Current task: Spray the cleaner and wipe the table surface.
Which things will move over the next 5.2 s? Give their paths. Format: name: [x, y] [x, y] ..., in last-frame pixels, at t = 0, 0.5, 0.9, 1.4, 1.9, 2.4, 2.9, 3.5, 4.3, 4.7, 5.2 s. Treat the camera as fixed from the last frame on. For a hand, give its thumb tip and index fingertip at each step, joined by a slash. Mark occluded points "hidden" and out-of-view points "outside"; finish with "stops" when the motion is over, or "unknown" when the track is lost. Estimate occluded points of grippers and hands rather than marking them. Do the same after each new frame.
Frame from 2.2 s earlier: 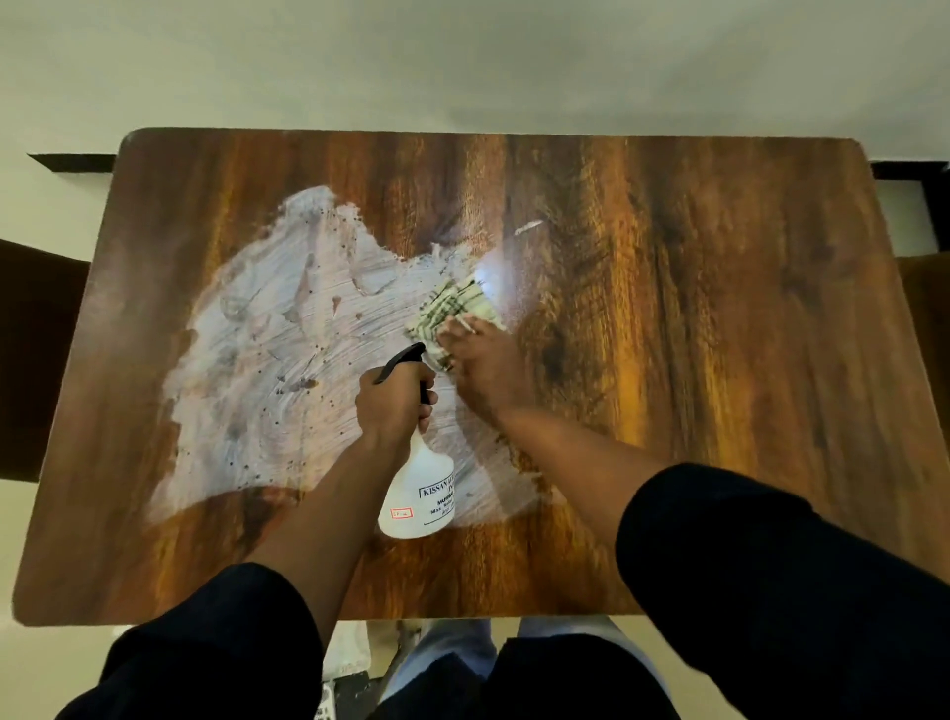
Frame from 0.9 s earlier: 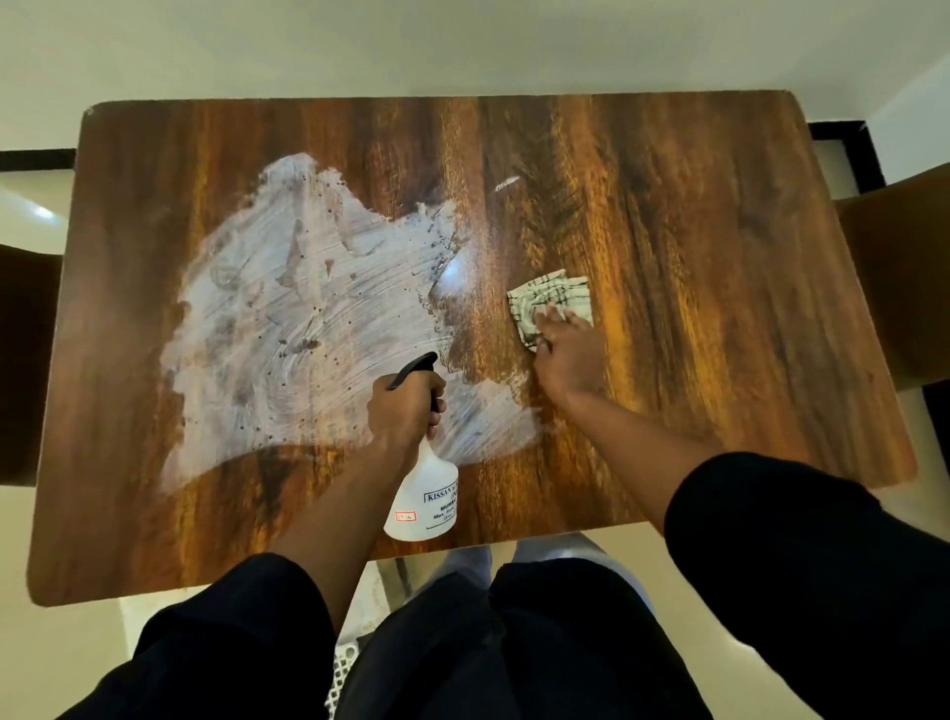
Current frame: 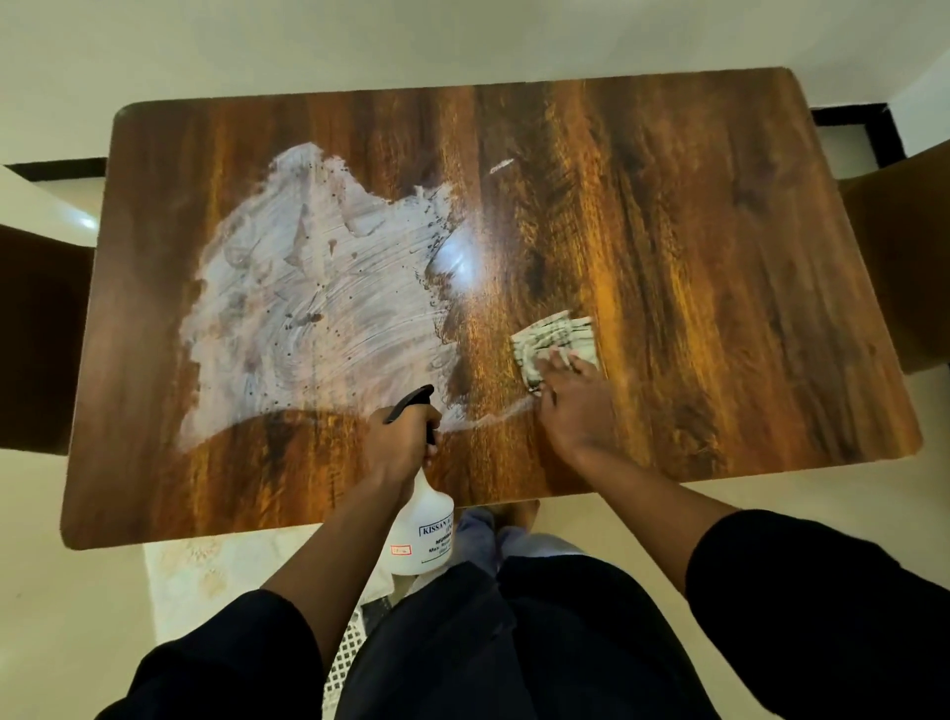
white spray bottle with black trigger: [420, 505] [426, 537] [387, 521] [325, 478] [309, 452] [324, 479] [348, 513] [338, 487] [333, 415] [350, 391] [374, 343]
folded checkered cloth: [552, 346] [512, 368] [493, 350] [413, 331] [361, 339] [434, 321] [404, 415] [456, 367] [444, 274] [392, 258] [474, 176]
left hand: [431, 422]/[441, 415] [425, 451]/[434, 442] [378, 433]/[376, 408] [326, 394]/[335, 387] [313, 373]/[317, 372] [338, 395]/[340, 374] [362, 435]/[370, 443] [347, 406]/[357, 401] [338, 337]/[343, 321] [351, 315]/[360, 310] [375, 273]/[384, 277]
right hand: [545, 390]/[539, 361] [527, 413]/[511, 383] [491, 392]/[480, 362] [429, 370]/[411, 346] [360, 379]/[348, 368] [436, 364]/[432, 334] [409, 467]/[391, 445] [448, 413]/[445, 383] [430, 311]/[430, 281] [409, 293]/[393, 273] [470, 211]/[463, 184]

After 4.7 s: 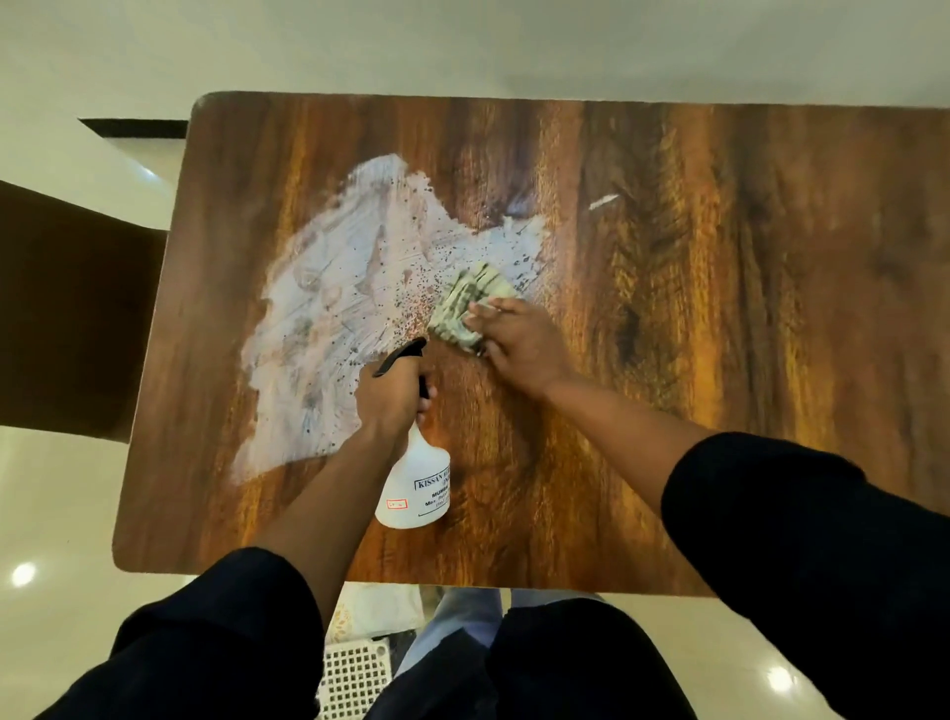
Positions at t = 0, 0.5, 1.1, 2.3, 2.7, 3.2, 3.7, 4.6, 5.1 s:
white spray bottle with black trigger: [416, 457] [447, 407] [468, 382] [437, 394] [411, 422] [382, 401] [347, 375] [316, 376] [314, 395]
folded checkered cloth: [472, 304] [575, 219] [591, 191] [569, 202] [420, 269] [506, 205] [406, 202] [404, 142] [310, 211]
left hand: [425, 371]/[435, 365] [456, 327]/[466, 334] [476, 305]/[484, 310] [440, 317]/[450, 324] [403, 343]/[411, 349] [369, 323]/[358, 289] [336, 296]/[345, 295] [308, 301]/[305, 288] [305, 318]/[307, 303]
right hand: [486, 346]/[471, 320] [565, 258]/[560, 226] [588, 226]/[589, 196] [555, 237]/[554, 203] [426, 309]/[409, 281] [487, 239]/[488, 210] [413, 237]/[404, 211] [402, 171]/[403, 145] [323, 244]/[303, 219]

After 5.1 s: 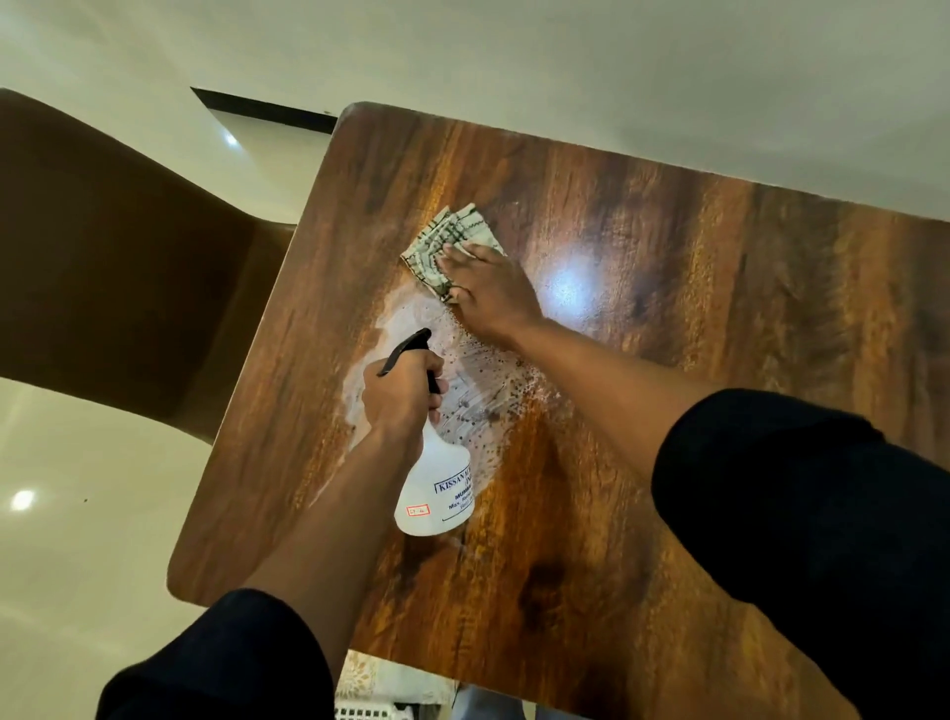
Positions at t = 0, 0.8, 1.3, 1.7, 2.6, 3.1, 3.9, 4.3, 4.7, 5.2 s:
white spray bottle with black trigger: [433, 459] [425, 496] [405, 548] [383, 587] [395, 621] [418, 646] [397, 680] outside [394, 719] [349, 712]
folded checkered cloth: [451, 248] [433, 266] [565, 247] [371, 348] [409, 396] [587, 343] [563, 389] [450, 513] [562, 448] [384, 533]
left hand: [438, 370]/[446, 355] [424, 402]/[425, 390] [394, 445]/[389, 421] [370, 483]/[376, 491] [386, 515]/[393, 524] [418, 529]/[413, 510] [396, 563]/[398, 557] [399, 597]/[406, 611] [398, 596]/[404, 607] [340, 591]/[349, 606]
right hand: [457, 285]/[440, 253] [430, 314]/[420, 269] [554, 280]/[554, 243] [384, 394]/[354, 364] [427, 432]/[403, 408] [582, 377]/[581, 346] [567, 425]/[565, 393] [459, 574]/[440, 535] [558, 490]/[559, 452] [390, 600]/[368, 570]

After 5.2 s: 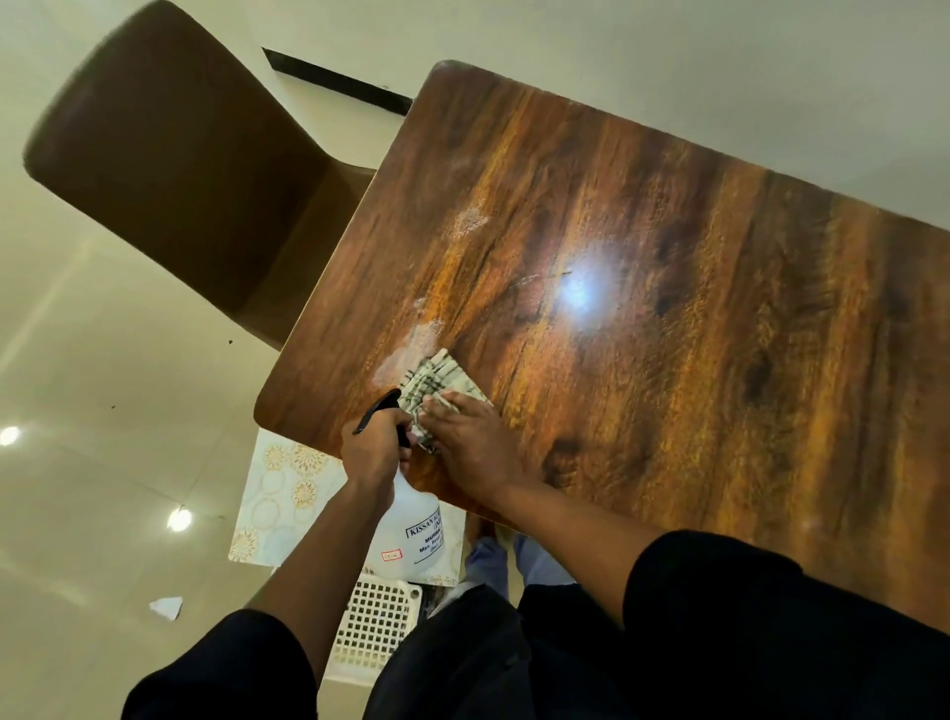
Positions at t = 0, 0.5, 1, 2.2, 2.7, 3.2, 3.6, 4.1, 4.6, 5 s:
white spray bottle with black trigger: [408, 508] [388, 503] [380, 492] [440, 395] [419, 364] [427, 319] [421, 317] [418, 339] [413, 361] [437, 417]
folded checkered cloth: [441, 392] [458, 306] [406, 306] [587, 246] [452, 225] [477, 160] [467, 138] [435, 162] [529, 180] [478, 319]
left hand: [408, 419]/[415, 432] [381, 418]/[388, 428] [367, 410]/[376, 419] [447, 321]/[451, 329] [420, 289]/[426, 298] [423, 245]/[431, 254] [417, 243]/[425, 253] [412, 263]/[421, 274] [407, 281]/[415, 291] [443, 333]/[449, 344]
right hand: [440, 444]/[424, 420] [456, 341]/[450, 313] [417, 342]/[402, 317] [579, 273]/[586, 249] [467, 258]/[451, 234] [476, 192]/[466, 163] [472, 162]/[462, 140] [442, 194]/[424, 160] [529, 212]/[523, 178] [488, 364]/[471, 337]

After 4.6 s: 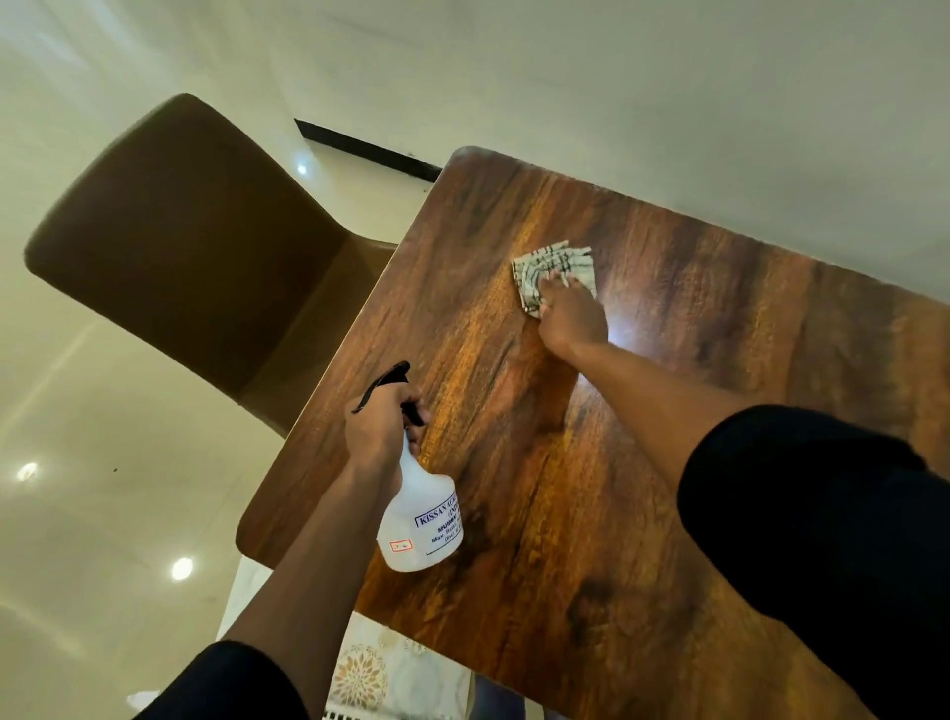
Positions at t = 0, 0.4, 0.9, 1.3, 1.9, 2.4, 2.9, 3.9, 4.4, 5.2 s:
white spray bottle with black trigger: [417, 491] [442, 565] [481, 669] outside outside outside outside outside outside outside
folded checkered cloth: [552, 275] [494, 432] [676, 501] [605, 622] outside [828, 702] outside outside outside outside
left hand: [414, 395]/[423, 408] [453, 459]/[459, 475] [499, 561]/[503, 569] [568, 659]/[577, 671] outside outside outside outside outside outside
right hand: [552, 308]/[546, 271] [505, 485]/[486, 451] [645, 540]/[659, 505] [609, 696]/[593, 665] outside outside/[822, 703] outside outside outside outside

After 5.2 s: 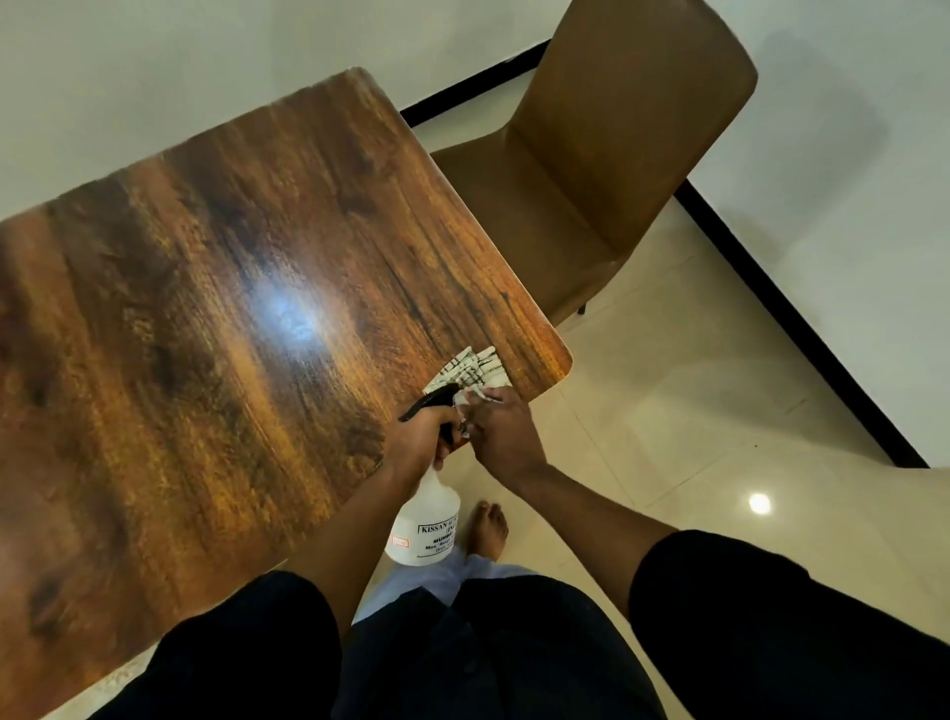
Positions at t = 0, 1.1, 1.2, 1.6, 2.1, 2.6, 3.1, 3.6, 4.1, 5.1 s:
white spray bottle with black trigger: [427, 497] [409, 433] [418, 422] [453, 386] [478, 369] [477, 341] [468, 335] [447, 303] [424, 277] [389, 219]
folded checkered cloth: [469, 377] [533, 318] [522, 304] [500, 269] [512, 284] [491, 245] [473, 222] [473, 217] [429, 162] [403, 132]
left hand: [454, 419]/[458, 432] [446, 364]/[449, 369] [452, 352]/[455, 358] [470, 317]/[474, 322] [486, 304]/[493, 310] [480, 276]/[486, 282] [464, 272]/[472, 274] [440, 243]/[447, 248] [414, 209]/[416, 212] [373, 154]/[383, 157]
right hand: [476, 432]/[463, 413] [536, 349]/[533, 323] [531, 335]/[526, 311] [514, 305]/[502, 281] [530, 321]/[515, 298] [507, 276]/[492, 256] [488, 249]/[474, 231] [487, 247]/[474, 224] [438, 181]/[428, 168] [413, 155]/[405, 136]

